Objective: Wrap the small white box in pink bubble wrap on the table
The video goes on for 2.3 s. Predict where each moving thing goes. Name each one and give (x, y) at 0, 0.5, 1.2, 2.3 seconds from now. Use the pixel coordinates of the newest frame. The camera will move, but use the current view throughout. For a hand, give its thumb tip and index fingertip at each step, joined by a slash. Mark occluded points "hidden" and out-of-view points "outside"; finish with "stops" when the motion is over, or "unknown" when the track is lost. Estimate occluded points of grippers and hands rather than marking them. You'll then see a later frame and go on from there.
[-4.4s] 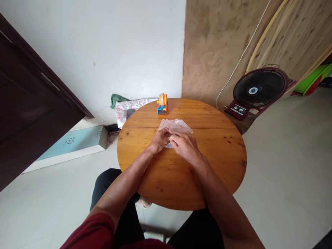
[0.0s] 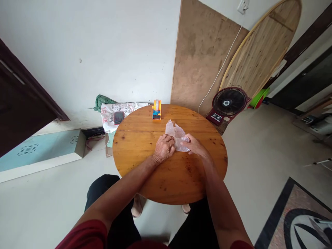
left hand: (173, 146)/(176, 144) (173, 146)/(176, 145) (174, 146)/(177, 146) (169, 145)/(171, 140)
right hand: (181, 144)/(182, 141) (180, 142)/(180, 143) (178, 138)/(180, 135) (178, 140)/(174, 135)

